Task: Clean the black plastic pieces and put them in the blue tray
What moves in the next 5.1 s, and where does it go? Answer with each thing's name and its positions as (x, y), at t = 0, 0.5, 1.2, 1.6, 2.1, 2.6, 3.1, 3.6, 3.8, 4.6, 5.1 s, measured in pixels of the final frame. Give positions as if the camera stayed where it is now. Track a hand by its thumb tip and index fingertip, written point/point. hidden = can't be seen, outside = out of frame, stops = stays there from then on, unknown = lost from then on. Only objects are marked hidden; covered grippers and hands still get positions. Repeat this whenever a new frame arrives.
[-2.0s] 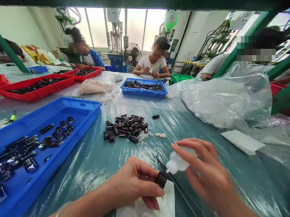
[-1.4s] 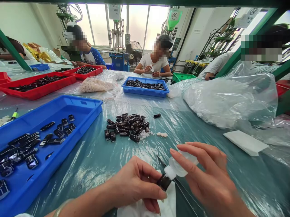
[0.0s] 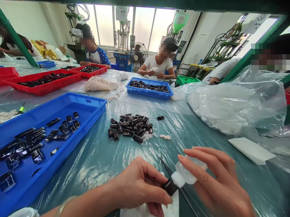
small translucent squeeze bottle: (188, 171) (189, 172) (191, 173) (191, 174) (191, 174) (189, 174) (188, 173) (186, 168) (189, 154) (193, 142) (191, 143)
black plastic piece: (171, 187) (171, 187) (170, 188) (171, 188) (171, 189) (171, 191) (171, 193) (171, 188) (164, 176) (163, 174) (157, 164)
left hand: (174, 202)/(176, 202) (173, 202)/(174, 203) (174, 202)/(178, 200) (174, 204)/(178, 202) (174, 204)/(178, 202) (174, 206)/(179, 206) (176, 210)/(178, 210) (176, 201)/(179, 201) (172, 191)/(173, 183) (167, 181)/(171, 180) (167, 175)/(164, 172)
right hand: (197, 163)/(178, 161) (196, 162)/(180, 161) (195, 162)/(180, 162) (198, 164)/(182, 163) (195, 166)/(181, 164) (194, 170)/(180, 164) (195, 168)/(179, 164) (194, 162)/(177, 157) (187, 154)/(184, 141) (184, 142)/(186, 137) (165, 145)/(161, 144)

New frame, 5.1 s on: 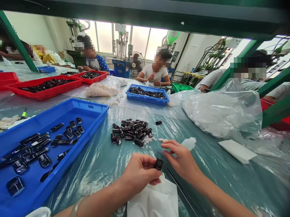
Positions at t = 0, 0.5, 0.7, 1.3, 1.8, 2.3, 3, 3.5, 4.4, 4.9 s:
black plastic piece: (159, 164) (160, 167) (161, 169) (162, 172) (161, 175) (160, 174) (159, 172) (163, 174) (163, 180) (162, 182)
tiny white pad: hidden hidden (166, 160) (164, 166) (163, 169) hidden hidden hidden hidden hidden
left hand: (168, 173)/(165, 171) (169, 177)/(165, 175) (168, 177)/(168, 178) (166, 180)/(170, 181) (163, 182)/(168, 186) (162, 182)/(167, 186) (163, 182)/(162, 182) (166, 183)/(167, 182) (165, 188)/(169, 192) (165, 191)/(170, 193)
right hand: (164, 148)/(161, 147) (157, 144)/(158, 146) (166, 159)/(164, 156) (166, 172)/(163, 167) (166, 173)/(160, 173) (164, 174)/(158, 172) (149, 146)/(149, 148) (164, 159)/(168, 166) (170, 178)/(167, 175) (169, 182)/(167, 179)

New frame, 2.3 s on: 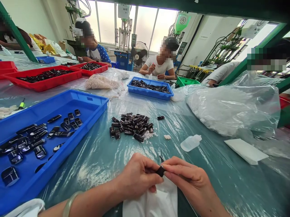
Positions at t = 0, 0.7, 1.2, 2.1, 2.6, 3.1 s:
black plastic piece: (160, 172) (159, 170) (163, 172) (163, 179) (161, 180) (162, 182)
left hand: (162, 180)/(167, 185) (163, 180)/(161, 180) (167, 182)/(168, 180) (165, 187)/(169, 191) (164, 190)/(170, 192) (163, 192)/(170, 194)
right hand: (164, 172)/(158, 170) (149, 141)/(150, 143) (165, 156)/(169, 164) (171, 177)/(168, 174) (170, 182)/(167, 178) (168, 182)/(167, 180)

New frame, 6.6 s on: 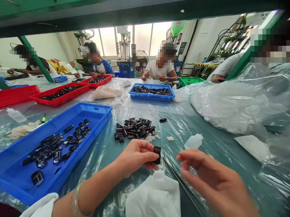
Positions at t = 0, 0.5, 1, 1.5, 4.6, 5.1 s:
black plastic piece: (157, 155) (161, 168) (161, 167) (165, 173) (168, 182) (173, 195)
metal tweezers: (183, 184) (183, 184) (180, 178) (192, 159) (215, 162) (219, 168)
left hand: (161, 153)/(157, 155) (165, 160)/(162, 168) (167, 166)/(162, 167) (168, 175)/(167, 174) (168, 189)/(174, 182) (174, 204)/(180, 193)

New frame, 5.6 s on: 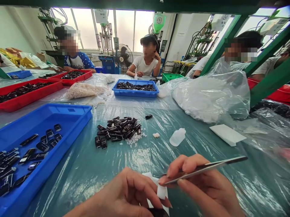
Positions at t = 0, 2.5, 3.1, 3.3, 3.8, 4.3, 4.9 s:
black plastic piece: (158, 213) hidden hidden hidden hidden hidden (156, 189)
metal tweezers: (205, 171) hidden hidden (207, 183) (211, 178) (208, 170) (207, 164)
small white film square: (162, 192) (162, 196) (165, 201) (165, 202) (167, 206) (166, 204) hidden
left hand: outside/(168, 211) (168, 215)/(173, 214) unknown

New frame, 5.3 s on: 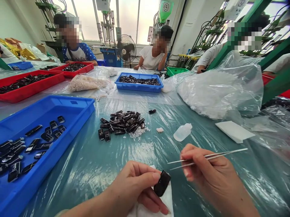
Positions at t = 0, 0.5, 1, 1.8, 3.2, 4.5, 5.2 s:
metal tweezers: (208, 158) (191, 155) (183, 157) (180, 157) stops
left hand: (163, 173)/(170, 184) (167, 175)/(170, 186) (170, 178)/(169, 183) (168, 177)/(171, 186) (168, 176)/(172, 190) (167, 178)/(174, 188) (167, 179)/(173, 190)
right hand: (190, 151)/(184, 158) (181, 146)/(181, 160) (172, 149)/(175, 166) (169, 150)/(172, 168) stops

